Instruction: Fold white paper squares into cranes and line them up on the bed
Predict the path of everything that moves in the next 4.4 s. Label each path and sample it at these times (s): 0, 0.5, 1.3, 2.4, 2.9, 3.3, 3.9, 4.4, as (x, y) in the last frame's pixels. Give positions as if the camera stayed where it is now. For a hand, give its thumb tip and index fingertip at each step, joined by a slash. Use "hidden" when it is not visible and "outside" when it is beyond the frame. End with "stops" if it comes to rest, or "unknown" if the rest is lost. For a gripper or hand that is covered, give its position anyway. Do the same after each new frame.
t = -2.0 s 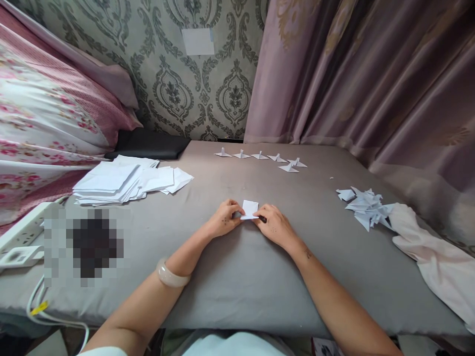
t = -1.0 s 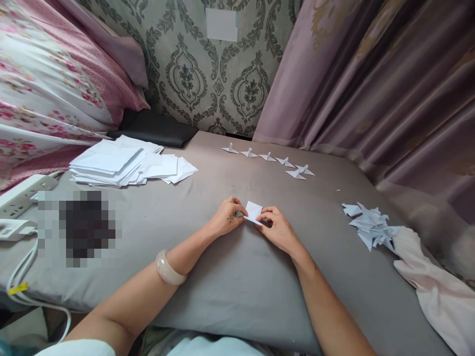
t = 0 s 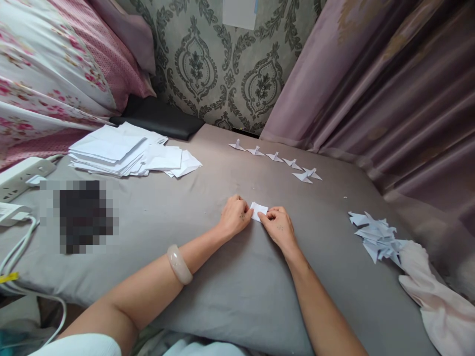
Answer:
left hand: (251, 210)/(248, 215) (250, 211)/(247, 215) (249, 216)/(255, 218) (240, 223)/(243, 225) (244, 229)/(245, 232) (244, 229)/(245, 233) (247, 225)/(246, 229) (254, 221)/(251, 220)
right hand: (261, 213)/(264, 223) (259, 213)/(264, 223) (260, 214)/(266, 213) (260, 215)/(255, 212) (255, 217)/(256, 212) (253, 217)/(257, 212) (270, 224)/(263, 214) (272, 222)/(266, 211)

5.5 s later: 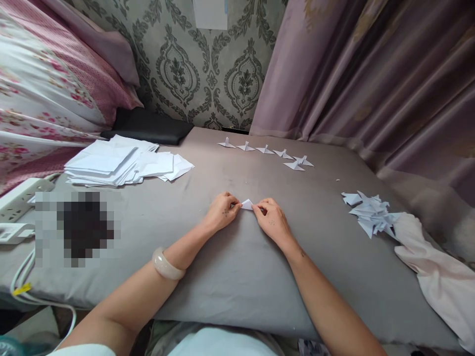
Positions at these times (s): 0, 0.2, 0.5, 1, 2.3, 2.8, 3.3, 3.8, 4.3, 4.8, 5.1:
right hand: (254, 206)/(252, 210) (253, 205)/(253, 210) (253, 205)/(254, 211) (253, 205)/(255, 212) (255, 206)/(259, 211) (255, 209)/(248, 210) (251, 221)/(244, 216) (240, 220)/(238, 211) (244, 216)/(244, 215) (256, 209)/(253, 213) (254, 211)/(254, 205)

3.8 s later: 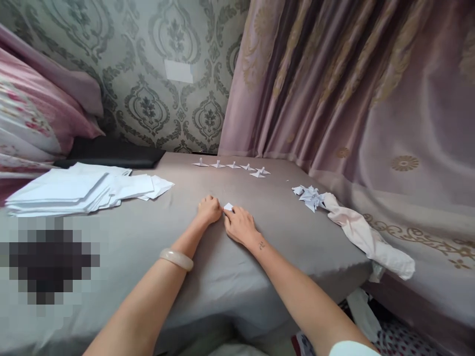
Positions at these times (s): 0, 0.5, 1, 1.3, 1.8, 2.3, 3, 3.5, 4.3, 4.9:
white folded origami paper: (229, 207) (227, 206) (228, 206) (229, 206) (230, 199) (234, 195) (233, 197) (232, 199) (231, 200) (228, 200)
left hand: (221, 207)/(218, 209) (221, 207)/(218, 209) (221, 206)/(219, 208) (224, 208)/(223, 206) (225, 203)/(228, 203) (230, 199)/(234, 195) (230, 193)/(230, 195) (229, 193)/(229, 195) (233, 204)/(234, 193) (228, 194)/(229, 194)
right hand: (226, 216)/(223, 211) (229, 212)/(228, 213) (237, 206)/(235, 210) (236, 209)/(234, 205) (238, 202)/(236, 203) (238, 196)/(237, 195) (235, 200)/(234, 195) (238, 195)/(232, 197) (236, 197)/(235, 202) (237, 202)/(233, 195)

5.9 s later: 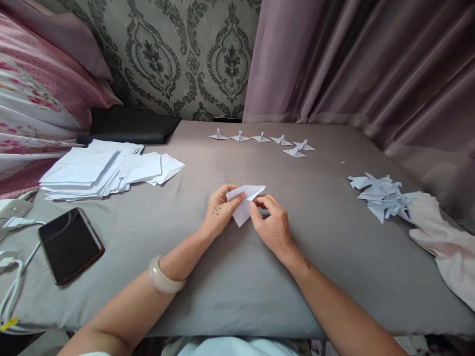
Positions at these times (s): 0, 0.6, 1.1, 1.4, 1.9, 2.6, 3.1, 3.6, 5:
white folded origami paper: (244, 202) (241, 201) (242, 197) (243, 193) stops
left hand: (245, 194)/(241, 192) (237, 193)/(231, 184) (255, 221)/(249, 214) (246, 212)/(245, 215) (247, 207)/(244, 210) (250, 205)/(245, 208) (251, 205)/(245, 207) (251, 204)/(246, 206) (242, 200)/(229, 208)
right hand: (252, 205)/(252, 207) (260, 203)/(253, 200) (261, 209)/(252, 206) (258, 212)/(252, 209) (260, 211)/(257, 210) (263, 207)/(259, 210) (261, 206)/(262, 209) (266, 207)/(263, 207) (248, 221)/(250, 208)

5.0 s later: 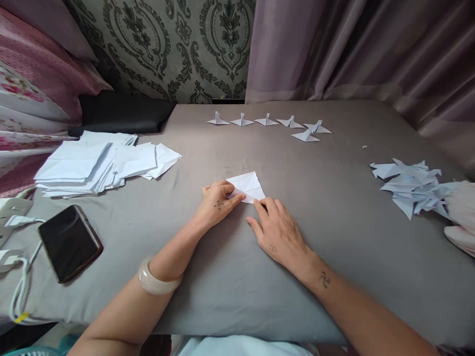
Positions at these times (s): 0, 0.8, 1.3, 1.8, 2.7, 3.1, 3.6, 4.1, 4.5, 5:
white folded origami paper: (247, 187) (247, 187) (249, 188) (252, 186) (254, 189) (254, 188) (254, 192) (251, 190) (247, 175) (247, 190)
right hand: (250, 218)/(253, 203) (246, 218)/(248, 198) (251, 220)/(252, 203) (251, 222)/(252, 208) (277, 200)/(270, 204) (274, 205)/(268, 205) (271, 198)/(271, 205) (262, 201)/(265, 201) (267, 195)/(262, 197) (266, 206)/(263, 207)

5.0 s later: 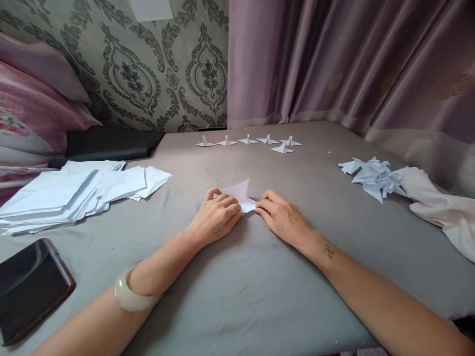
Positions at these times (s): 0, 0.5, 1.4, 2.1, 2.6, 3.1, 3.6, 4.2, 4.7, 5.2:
left hand: (242, 211)/(240, 215) (246, 203)/(239, 209) (233, 204)/(237, 208) (242, 203)/(238, 200) (242, 210)/(248, 212) (236, 209)/(255, 209) (241, 210)/(249, 208) (236, 209)/(238, 215) (244, 205)/(237, 214) (242, 205)/(240, 203)
right hand: (258, 209)/(257, 211) (257, 204)/(260, 208) (264, 214)/(247, 212) (262, 216)/(247, 213) (270, 214)/(260, 214) (276, 207)/(264, 208) (257, 203)/(255, 202) (263, 208)/(259, 213) (260, 206)/(259, 211) (261, 210)/(250, 212)

